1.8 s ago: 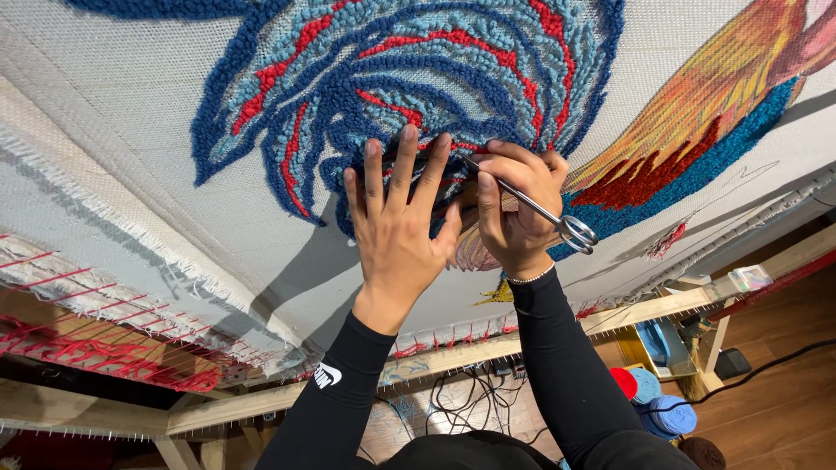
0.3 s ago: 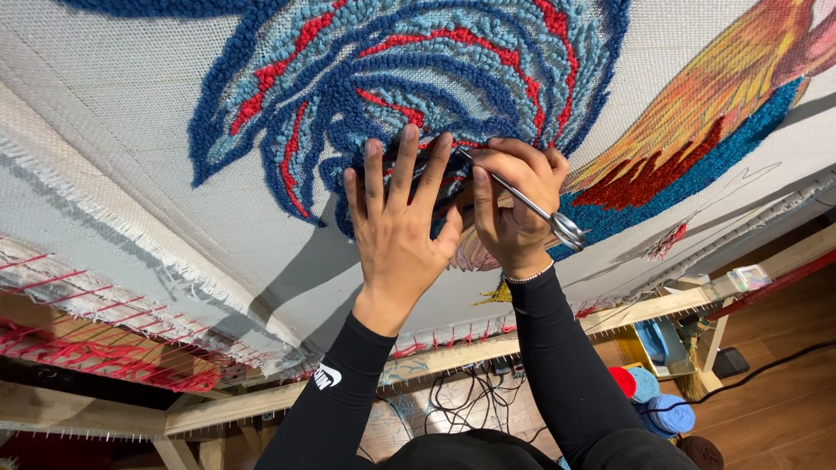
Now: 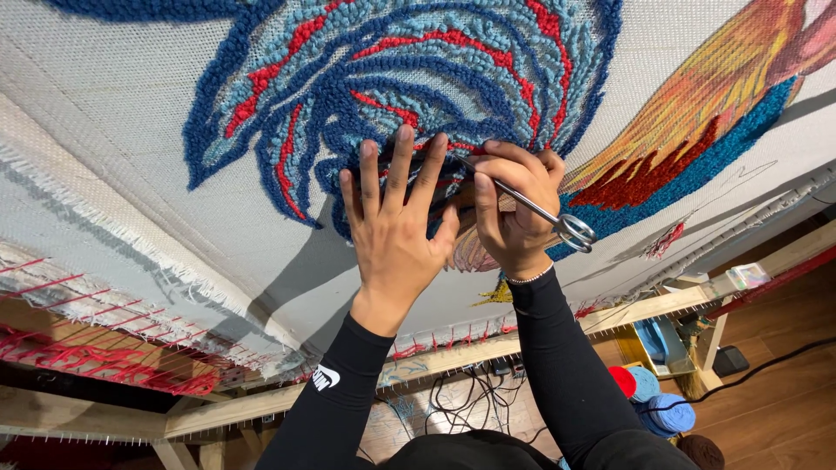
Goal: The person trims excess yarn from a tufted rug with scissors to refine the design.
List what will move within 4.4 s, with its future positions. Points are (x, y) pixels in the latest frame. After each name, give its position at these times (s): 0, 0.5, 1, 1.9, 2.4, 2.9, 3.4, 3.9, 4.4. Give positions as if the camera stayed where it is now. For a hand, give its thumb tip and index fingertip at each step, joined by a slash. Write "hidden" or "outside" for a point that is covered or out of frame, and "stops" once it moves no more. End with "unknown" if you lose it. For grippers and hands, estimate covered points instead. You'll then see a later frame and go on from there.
silver metal scissors: (528, 202) (529, 202) (517, 215) (519, 206) (522, 206) (533, 204) (538, 209) (533, 204) (543, 214)
left hand: (450, 209)/(444, 141) (451, 209)/(445, 141) (449, 212)/(445, 142) (448, 208)/(441, 139) (449, 209)/(444, 143) (447, 204)/(459, 152) (460, 209)/(456, 163) (457, 204)/(458, 155) (460, 211)/(458, 168)
right hand: (479, 171)/(481, 168) (479, 168)/(481, 165) (469, 165)/(470, 165) (474, 163)/(475, 163) (475, 164)/(475, 162) (488, 170)/(491, 164) (490, 173)/(493, 169) (488, 167)/(489, 162) (496, 179)/(501, 172)

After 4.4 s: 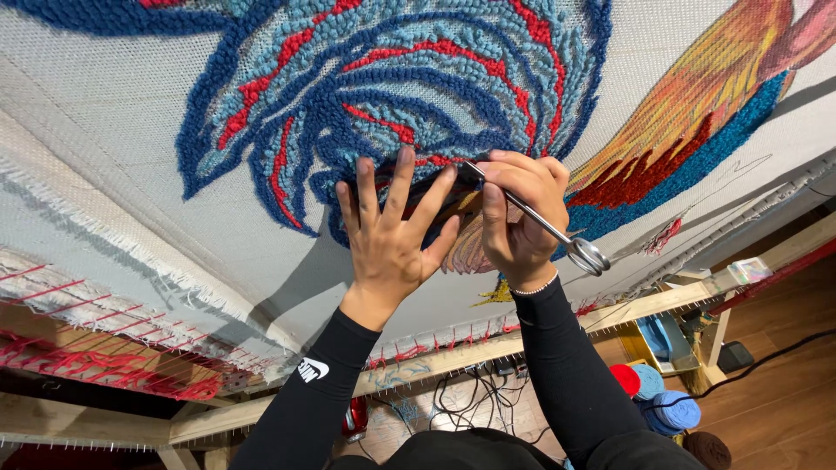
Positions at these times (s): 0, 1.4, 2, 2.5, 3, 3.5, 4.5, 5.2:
silver metal scissors: (534, 215) (513, 199) (509, 199) (511, 199) (515, 197) (519, 198) stops
left hand: (455, 214)/(451, 172) (444, 193)/(433, 136) stops
right hand: (488, 182)/(492, 175) (464, 160)/(465, 159) (460, 159)/(460, 159) (463, 165)/(465, 160) (468, 166)/(469, 159) stops

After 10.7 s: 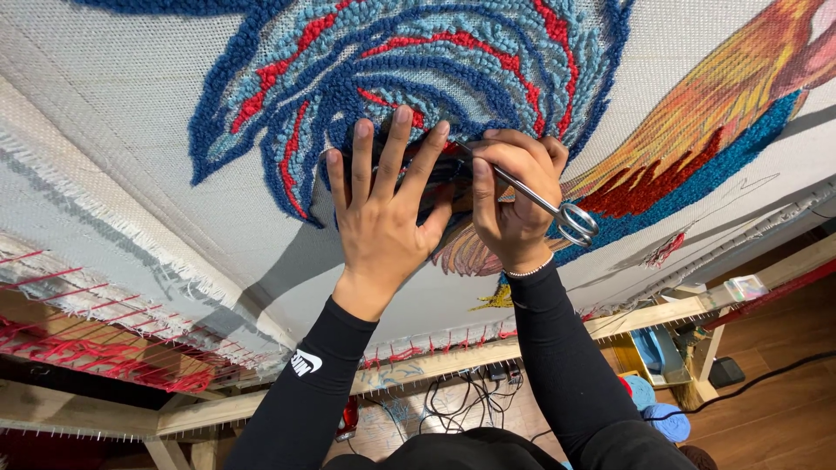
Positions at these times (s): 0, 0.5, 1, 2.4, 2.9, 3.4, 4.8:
silver metal scissors: (529, 193) (531, 197) (529, 187) (529, 188) (534, 194) (534, 193) (549, 204)
left hand: (447, 191)/(445, 130) (448, 192)/(446, 131) (449, 193)/(448, 131) (450, 191)/(449, 130) (450, 192)/(448, 132) (452, 197)/(451, 144) (459, 200)/(456, 147)
right hand: (477, 156)/(479, 154) (478, 162)/(480, 157) (478, 152)/(480, 148) (479, 151)/(480, 148) (480, 156)/(484, 151) (482, 158)/(486, 151) (502, 167)/(506, 160)

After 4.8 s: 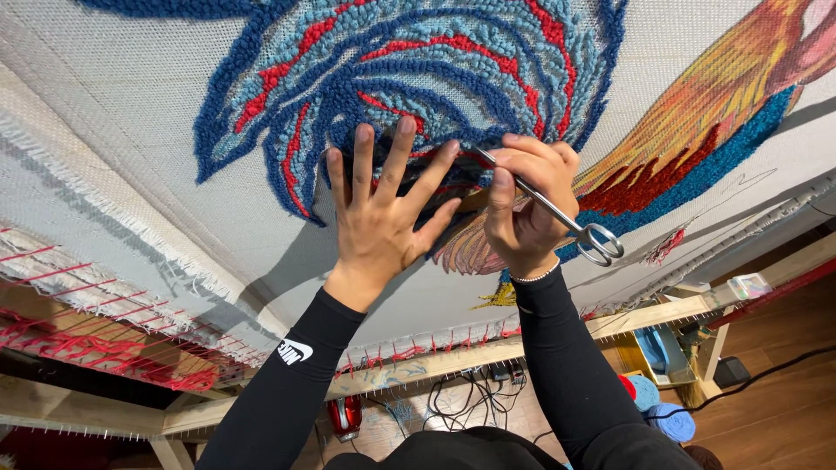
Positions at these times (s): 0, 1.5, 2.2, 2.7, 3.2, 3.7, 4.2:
silver metal scissors: (545, 202) (535, 250) (526, 279) (523, 263) (525, 259) (540, 259) (513, 251)
left hand: (457, 199)/(454, 147) (458, 265)/(455, 251) (461, 302)/(456, 295) (415, 267)/(404, 264) (397, 239)/(386, 237) (400, 239)/(393, 242) (403, 270)/(396, 275)
right hand: (498, 167)/(502, 160) (491, 261)/(485, 244) (490, 296)/(486, 278) (482, 266)/(483, 253) (483, 257)/(488, 244) (497, 259)/(500, 245) (473, 251)/(475, 240)

